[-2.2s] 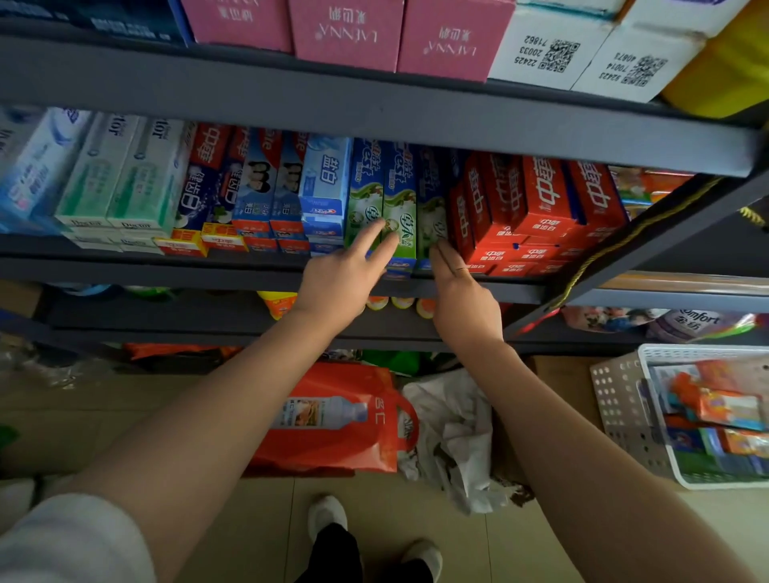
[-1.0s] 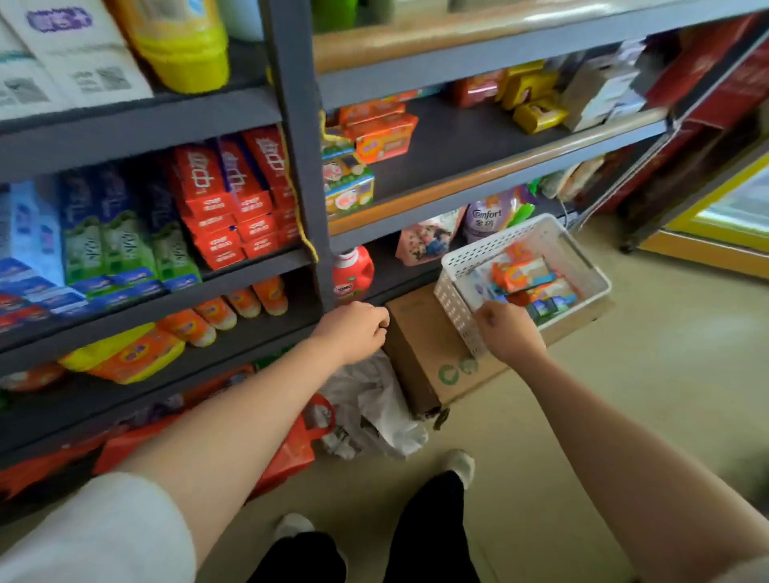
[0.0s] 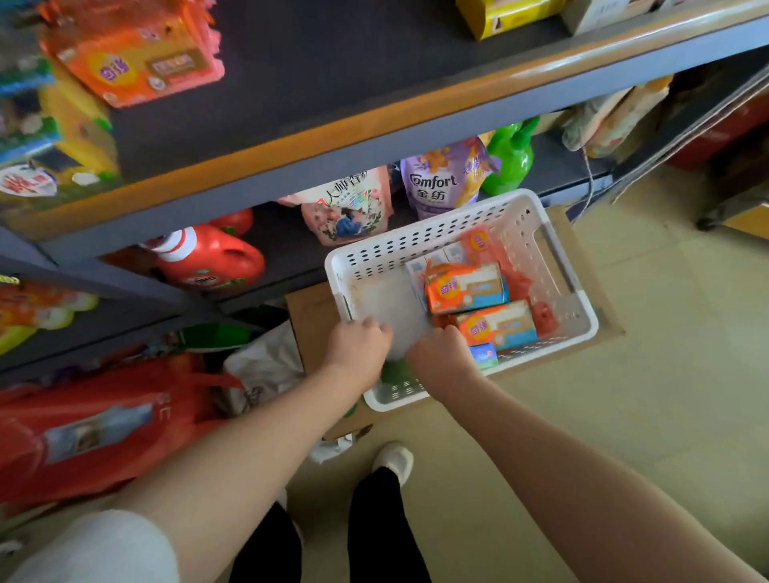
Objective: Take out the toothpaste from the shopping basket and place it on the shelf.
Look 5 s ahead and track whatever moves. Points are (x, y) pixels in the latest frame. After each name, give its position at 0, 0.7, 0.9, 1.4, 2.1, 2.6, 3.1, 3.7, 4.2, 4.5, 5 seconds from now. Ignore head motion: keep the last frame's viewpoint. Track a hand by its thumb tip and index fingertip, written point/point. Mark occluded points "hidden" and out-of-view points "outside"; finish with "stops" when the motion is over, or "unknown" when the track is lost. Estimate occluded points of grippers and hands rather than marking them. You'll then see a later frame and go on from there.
green and blue toothpaste box: (302, 353) (151, 333) outside outside outside outside outside stops
green and blue toothpaste box: (378, 363) (288, 344) (93, 394) outside outside outside stops
green and blue toothpaste box: (402, 370) (402, 370) (402, 370) (402, 370) (402, 370) (402, 370) (402, 370) (402, 370) (415, 339) (282, 310) outside
left hand: (369, 349)/(376, 330) (141, 352)/(101, 320) outside outside outside outside outside (246, 417)/(268, 394) (303, 399)/(312, 370) (238, 363)/(188, 265) outside
right hand: (426, 355)/(415, 353) (312, 341)/(341, 363) (138, 382)/(152, 408) outside outside outside outside (445, 384)/(469, 344) (427, 313)/(443, 303) (294, 259)/(309, 252) outside

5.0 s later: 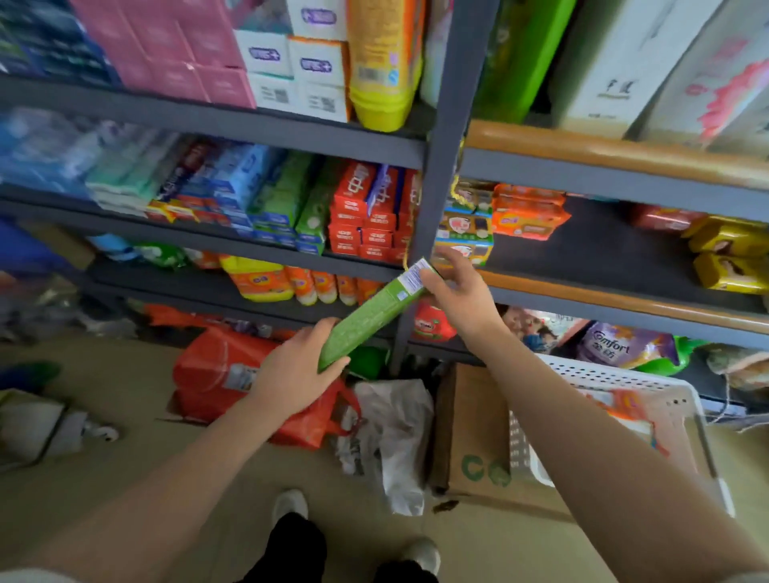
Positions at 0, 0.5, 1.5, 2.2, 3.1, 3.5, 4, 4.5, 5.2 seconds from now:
green and blue toothpaste box: (317, 207) (317, 207) (302, 185) (319, 198) (306, 205) (316, 195) (318, 195) (311, 210) (273, 268)
green and blue toothpaste box: (375, 315) (239, 193) (254, 180) stops
left hand: (349, 355)/(336, 316) (218, 234)/(194, 202) (256, 234)/(255, 189) (257, 226)/(267, 194) (261, 227)/(270, 198) (265, 227)/(269, 201) (267, 225)/(274, 199) (242, 262)/(256, 255) (249, 339)/(273, 302)
right hand: (419, 267)/(425, 253) (282, 240)/(287, 235) (277, 201)/(293, 183) (306, 245)/(315, 213) (300, 252)/(314, 239) (316, 246)/(316, 227) (316, 252)/(316, 231) (290, 252)/(322, 237) (298, 233)/(303, 222)

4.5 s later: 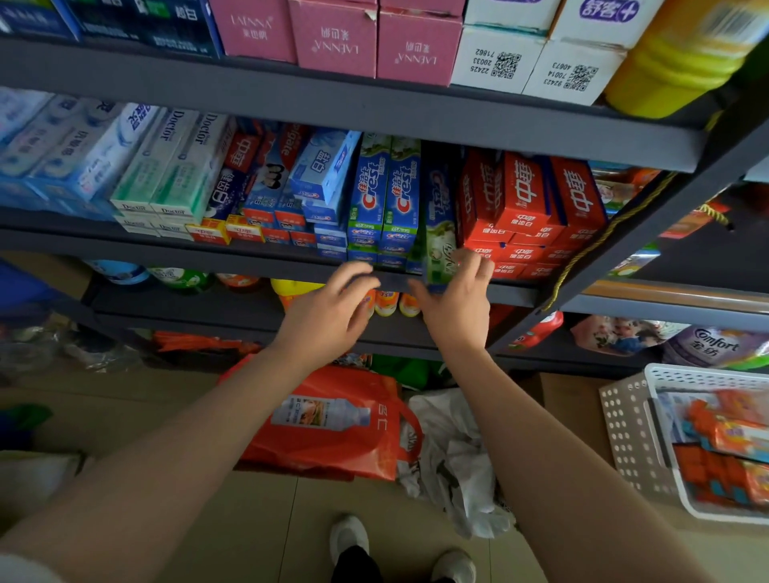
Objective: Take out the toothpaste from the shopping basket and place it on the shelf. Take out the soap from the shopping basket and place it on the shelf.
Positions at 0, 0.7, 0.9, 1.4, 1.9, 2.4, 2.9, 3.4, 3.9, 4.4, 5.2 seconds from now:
green and blue toothpaste box: (441, 224) (459, 326) (412, 292) (446, 215) (441, 219) (433, 202) (432, 194) (447, 214) hidden hidden hidden
orange and blue soap pack: (735, 438) (735, 438) (735, 438) (735, 438) (735, 438) (735, 438) (735, 438) (735, 438) (735, 438) (735, 438) (765, 447)
orange and blue soap pack: hidden hidden hidden hidden hidden hidden hidden hidden hidden outside (722, 420)
left hand: (368, 303)/(373, 288) (416, 418)/(411, 352) (395, 387)/(389, 354) (435, 289)/(395, 264) (371, 239)/(388, 196) (374, 251)/(383, 228) (373, 242)/(391, 224) (516, 384)/(508, 382) outside (740, 432)/(738, 418) (701, 423)/(692, 396)
right hand: (414, 280)/(452, 258) (505, 274)/(506, 256) (451, 243)/(453, 243) (426, 264)/(431, 242) (430, 268)/(453, 244) (443, 271)/(437, 241) (431, 280)/(435, 245) (641, 411)/(640, 408) outside outside outside/(761, 415)

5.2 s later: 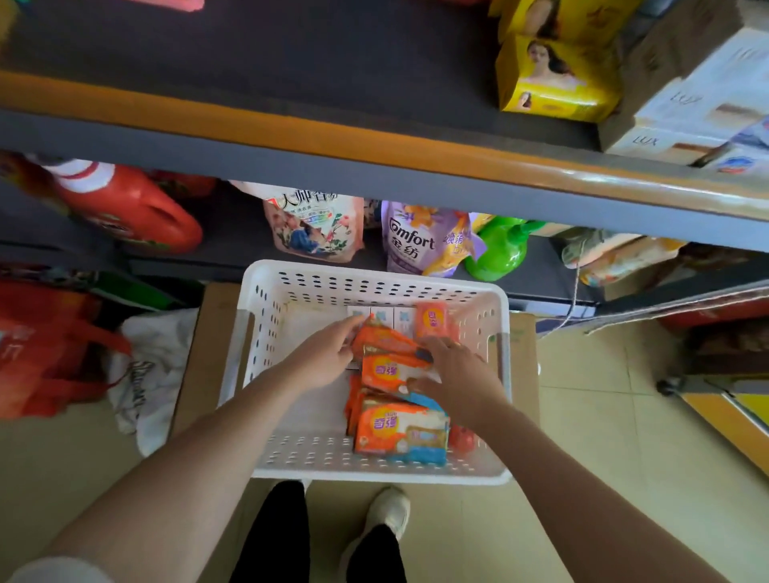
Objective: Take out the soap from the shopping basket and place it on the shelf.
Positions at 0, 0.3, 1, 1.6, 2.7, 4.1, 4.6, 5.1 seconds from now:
orange and blue soap pack: (400, 376) (457, 341) (480, 296) outside outside stops
orange and blue soap pack: (387, 341) (397, 363) (356, 330) (302, 73) (266, 41) outside stops
orange and blue soap pack: (402, 432) (402, 432) (402, 432) (402, 432) (402, 432) (402, 432) (393, 425) (436, 411)
left hand: (351, 346)/(364, 311) (385, 355)/(370, 336) (352, 335)/(331, 291) (257, 55)/outside (197, 35)/outside (254, 306)/(260, 284) (324, 388)/(343, 370) (377, 409)/(367, 374)
right hand: (410, 375)/(416, 334) (460, 353)/(471, 336) (478, 315)/(491, 294) (407, 9)/outside outside (379, 171)/(377, 165) (398, 432)/(394, 386) (441, 427)/(439, 389)

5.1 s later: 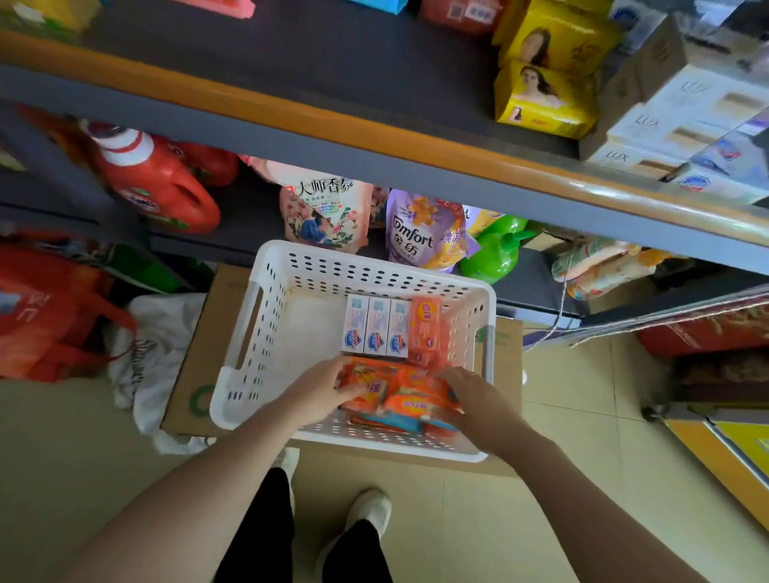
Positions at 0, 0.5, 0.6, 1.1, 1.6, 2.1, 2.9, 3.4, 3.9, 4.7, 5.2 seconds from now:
orange and blue soap pack: (423, 394) (448, 343) (442, 335) (440, 59) (415, 57) (368, 23) outside outside stops
orange and blue soap pack: (367, 387) (383, 409) (384, 409) (312, 142) outside outside outside stops
orange and blue soap pack: hidden hidden hidden (375, 392) (375, 392) (375, 392) (375, 392) (375, 392) (375, 392) (324, 345) (300, 249)
left hand: (368, 386)/(361, 356) (373, 408)/(362, 379) (375, 412)/(367, 378) (303, 166)/(281, 102) (324, 2)/outside outside (292, 83)/(305, 98) (352, 328)/(365, 317) (353, 396)/(354, 371) (317, 337)/(311, 324) (273, 221)/(271, 217)
right hand: (426, 405)/(427, 372) (448, 351)/(459, 335) (443, 344)/(453, 327) (437, 108)/(469, 72) (418, 85)/(438, 39) (374, 41)/outside outside (447, 309)/(440, 304) (413, 394)/(408, 390) (392, 377)/(390, 353) (377, 369)/(384, 370)

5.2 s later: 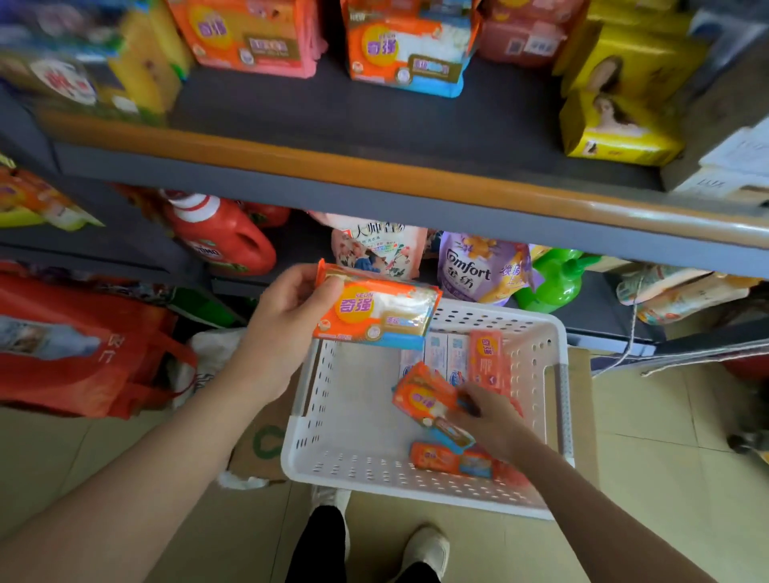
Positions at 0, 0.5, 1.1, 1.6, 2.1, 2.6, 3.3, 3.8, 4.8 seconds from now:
orange and blue soap pack: (376, 308) (422, 18) (359, 19) outside stops
orange and blue soap pack: (436, 406) (522, 199) (443, 42) (389, 74) (383, 13) stops
orange and blue soap pack: (452, 460) (452, 460) (452, 460) (452, 460) (452, 460) (444, 455) (440, 456) (440, 449) (390, 85)
pink soap pack: (487, 358) (487, 358) (487, 358) (487, 358) (487, 358) (487, 358) (489, 367) (475, 367) (316, 260)
left hand: (342, 275)/(341, 271) outside (355, 56)/(347, 29) (328, 56)/(346, 34) (397, 292)/(419, 286) (406, 407)/(421, 390) (458, 353)/(478, 360) (466, 342)/(464, 351) (325, 261)/(297, 219)
right hand: (441, 412)/(450, 413) (512, 221)/(520, 221) (443, 75)/(461, 50) (409, 90)/(476, 28) (477, 288)/(485, 268) (457, 471)/(454, 447) (453, 466)/(450, 453) (462, 456)/(455, 430) (393, 105)/(412, 51)

